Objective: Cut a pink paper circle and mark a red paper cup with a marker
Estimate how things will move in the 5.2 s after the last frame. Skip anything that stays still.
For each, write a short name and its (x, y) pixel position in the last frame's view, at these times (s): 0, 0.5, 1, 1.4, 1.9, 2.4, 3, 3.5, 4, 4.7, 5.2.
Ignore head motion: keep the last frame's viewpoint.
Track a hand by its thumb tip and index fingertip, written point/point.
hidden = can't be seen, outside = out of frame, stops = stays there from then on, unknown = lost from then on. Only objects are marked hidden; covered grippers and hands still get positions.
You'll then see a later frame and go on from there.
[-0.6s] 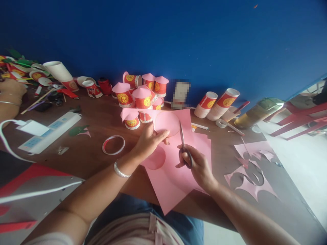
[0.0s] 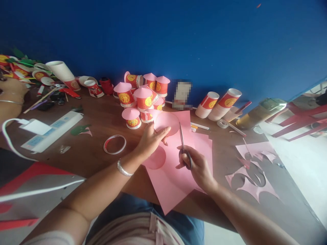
pink paper sheet with cutouts: (171, 165) (172, 167) (172, 168) (173, 170) (175, 171) (175, 174) (174, 175) (175, 177) stops
left hand: (174, 127)/(163, 136) (177, 130)/(161, 138) (172, 129)/(160, 138) (173, 129)/(161, 134) (172, 129)/(159, 136) (170, 130)/(158, 140) (174, 126)/(162, 130) (173, 128)/(164, 128) (171, 127)/(164, 126) (169, 125)/(161, 131) (168, 124)/(159, 131)

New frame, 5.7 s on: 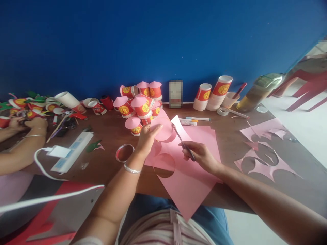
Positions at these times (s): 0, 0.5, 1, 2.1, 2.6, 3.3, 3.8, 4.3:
pink paper circle: (164, 128) (167, 131) (169, 133) (168, 134) (167, 133) (165, 131) (164, 131) (163, 130)
left hand: (164, 124)/(161, 128) (170, 129)/(166, 133) (173, 130)/(167, 133) (172, 131)/(168, 135) unknown

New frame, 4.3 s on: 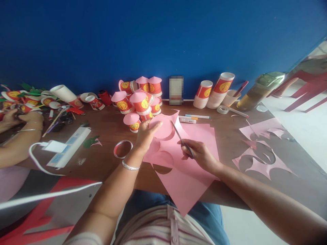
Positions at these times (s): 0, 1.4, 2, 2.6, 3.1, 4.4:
left hand: (164, 121)/(163, 121) (166, 123)/(159, 130) (166, 123)/(162, 127) (167, 123)/(152, 131) stops

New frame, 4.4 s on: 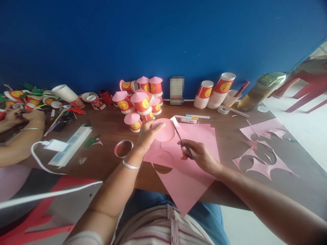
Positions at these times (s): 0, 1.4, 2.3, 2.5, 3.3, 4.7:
left hand: (168, 123)/(155, 131) (167, 123)/(164, 125) (170, 125)/(159, 132) (170, 125)/(162, 130) (170, 124)/(164, 128) (171, 127)/(171, 126)

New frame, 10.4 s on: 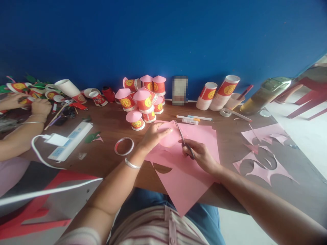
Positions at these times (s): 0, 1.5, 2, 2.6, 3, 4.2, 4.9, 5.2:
black-handled scissors: (183, 141) (188, 135) (208, 120) (206, 127) (203, 133) (194, 126) stops
pink paper sheet with cutouts: (181, 167) (181, 167) (181, 167) (181, 167) (184, 171) (181, 153) stops
pink paper circle: (168, 135) (171, 131) (182, 137) (180, 136) (177, 134) (171, 124) (181, 128) (181, 129)
left hand: (175, 129)/(174, 128) (173, 131)/(172, 131) (185, 142)/(191, 137) (179, 139)/(182, 139) (176, 138)/(179, 138) (173, 120)/(169, 122) (181, 126)/(180, 125) (180, 125)/(179, 128)
right hand: (182, 145)/(177, 144) (185, 138)/(184, 137) (204, 122)/(201, 122) (203, 128)/(200, 128) (200, 141)/(200, 135) (190, 130)/(192, 126) (188, 131)/(191, 128) (187, 134)/(192, 129)

